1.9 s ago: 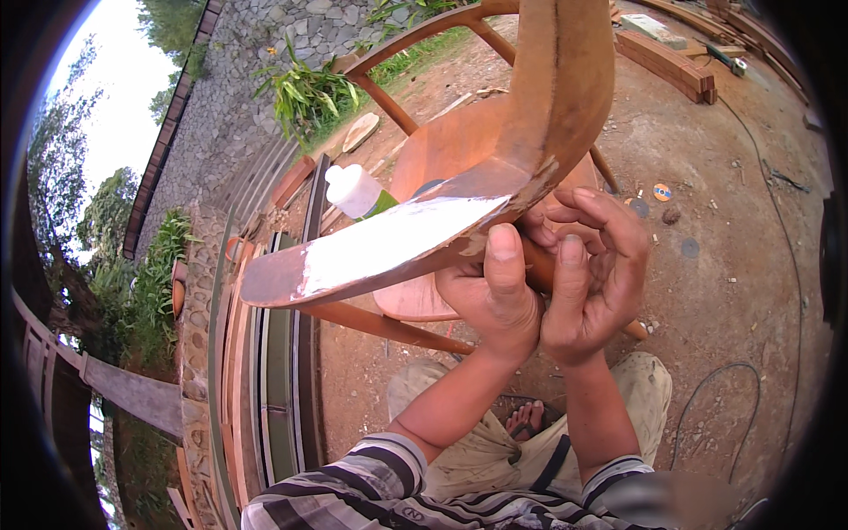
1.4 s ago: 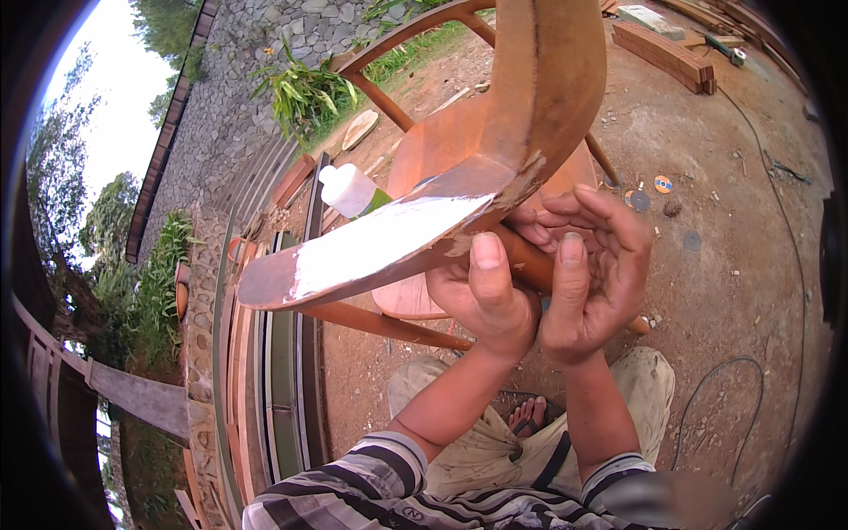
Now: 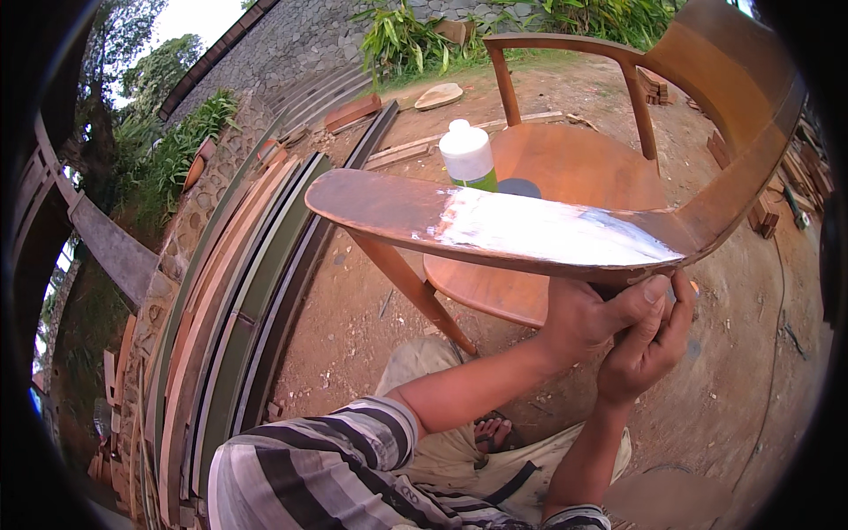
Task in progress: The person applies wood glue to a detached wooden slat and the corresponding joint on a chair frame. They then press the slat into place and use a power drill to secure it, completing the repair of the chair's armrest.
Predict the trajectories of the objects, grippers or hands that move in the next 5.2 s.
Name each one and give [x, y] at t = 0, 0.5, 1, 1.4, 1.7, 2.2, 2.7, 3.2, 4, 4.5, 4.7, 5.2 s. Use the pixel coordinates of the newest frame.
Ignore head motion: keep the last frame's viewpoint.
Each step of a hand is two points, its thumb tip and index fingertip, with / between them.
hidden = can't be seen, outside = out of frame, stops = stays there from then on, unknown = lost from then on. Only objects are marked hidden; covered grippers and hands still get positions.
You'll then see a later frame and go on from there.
blue-gray corded angle grinder: hidden hidden hidden hidden hidden [548, 359] [548, 359] [548, 359] [532, 354] [537, 362] [510, 411] outside
left hand: [653, 284]/[646, 238] [662, 301]/[656, 257] [672, 308]/[670, 276] [665, 307]/[671, 272] [661, 311]/[669, 272] [653, 303]/[659, 224] [595, 306]/[661, 214] [574, 324]/[573, 302] [529, 381]/[510, 364] [538, 381]/[519, 369] [509, 430]/[490, 431] outside
right hand: [660, 297]/[670, 265] [669, 299]/[678, 265] [673, 307]/[683, 267] [670, 306]/[682, 266] [666, 305]/[670, 270] [630, 314]/[637, 281] [608, 313]/[631, 286] [610, 338]/[639, 287] [610, 334]/[635, 292] [606, 344]/[637, 306] [582, 432]/[619, 418] [501, 520]/[520, 522]

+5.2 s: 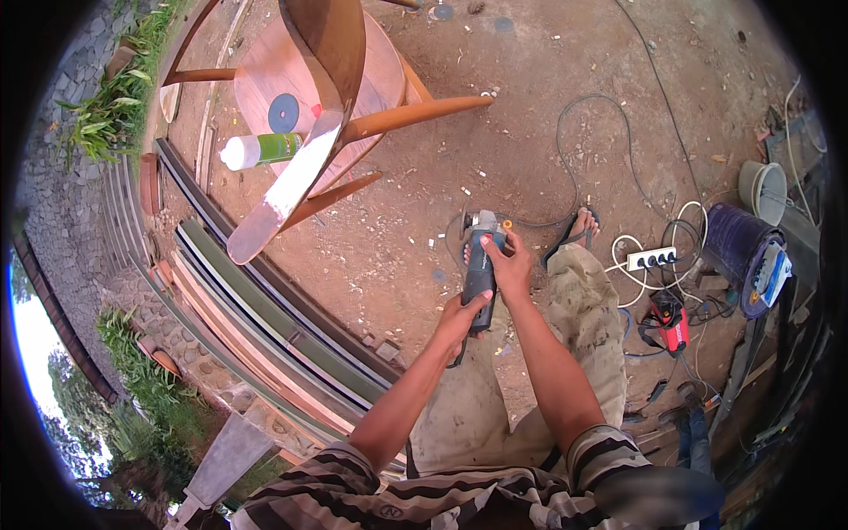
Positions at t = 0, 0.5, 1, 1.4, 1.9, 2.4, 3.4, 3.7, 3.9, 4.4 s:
blue-gray corded angle grinder: [481, 265] [528, 204] [462, 176] [426, 175] [404, 178] [416, 173] [369, 163] [366, 164] [364, 172] [375, 150]
left hand: [488, 289]/[486, 300] [547, 232]/[541, 249] [500, 218]/[476, 236] [445, 205]/[439, 232] [438, 203]/[425, 235] [440, 198]/[439, 229] [609, 365]/[630, 313] [618, 358]/[636, 305] [627, 356]/[648, 304] [636, 351]/[650, 301]
right hand: [482, 239]/[501, 228] [533, 176]/[561, 163] [472, 131]/[490, 120] [422, 141]/[437, 148] [414, 135]/[435, 135] [423, 125]/[446, 144] [375, 137]/[374, 140] [373, 141]/[371, 145] [370, 149]/[370, 151] [389, 126]/[384, 132]

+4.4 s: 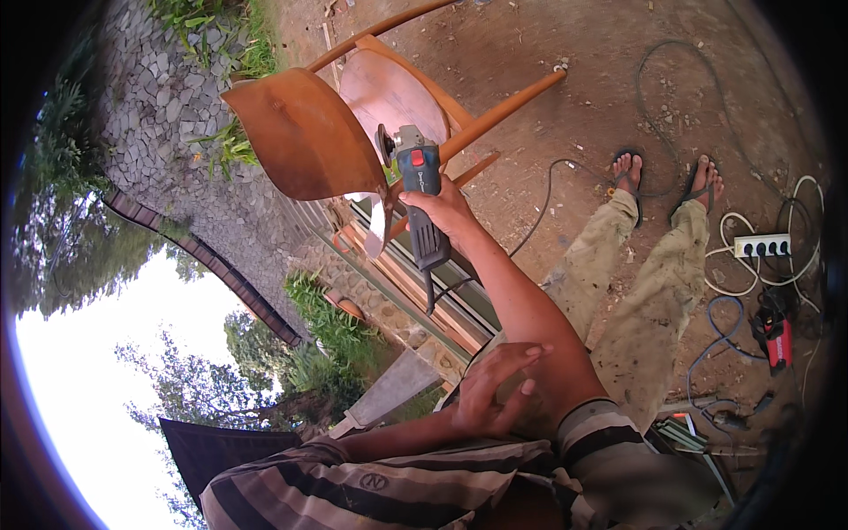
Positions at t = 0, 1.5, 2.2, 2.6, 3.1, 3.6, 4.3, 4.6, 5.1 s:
blue-gray corded angle grinder: [421, 193] [436, 218] [438, 249] [437, 249] [438, 243] [436, 248] [434, 244] stops
left hand: [525, 377]/[530, 346] [272, 118]/[239, 110] [515, 350]/[524, 304] [591, 407]/[619, 369] [584, 417]/[614, 385] [585, 420]/[617, 392] [595, 440]/[634, 417] [592, 440]/[630, 413] [587, 438]/[626, 411]
right hand: [404, 197]/[416, 188] [418, 226]/[434, 209] [422, 260]/[438, 242] [425, 262]/[440, 239] [423, 258]/[443, 230] [420, 261]/[440, 235] [420, 260]/[439, 232] [421, 259]/[441, 231] [421, 253]/[438, 227]

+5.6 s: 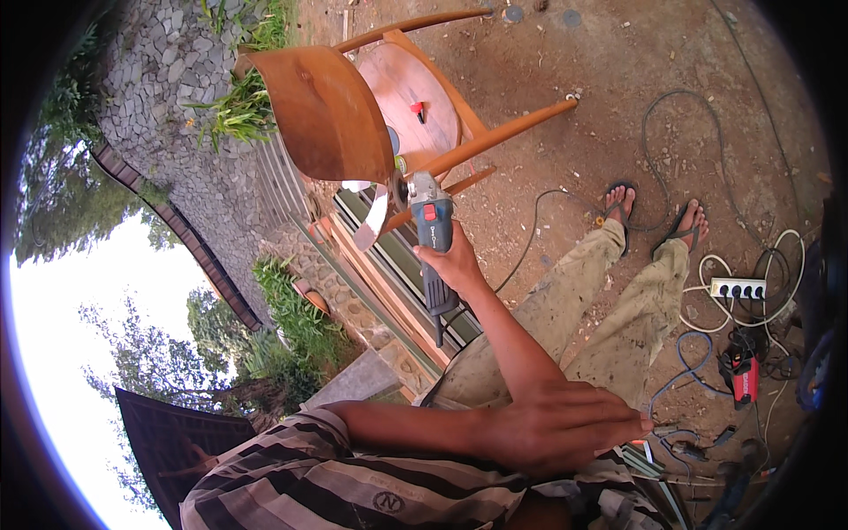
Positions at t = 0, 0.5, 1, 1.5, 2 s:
blue-gray corded angle grinder: [433, 238] [432, 243] [432, 244] [490, 227] [552, 220]
left hand: [603, 441]/[639, 420] [614, 441]/[651, 418] [614, 443]/[652, 419] [499, 271]/[486, 259] [542, 200]/[553, 221]
right hand: [419, 247]/[435, 227] [418, 250]/[432, 233] [417, 258]/[438, 235] [466, 242]/[497, 225] [533, 229]/[568, 209]

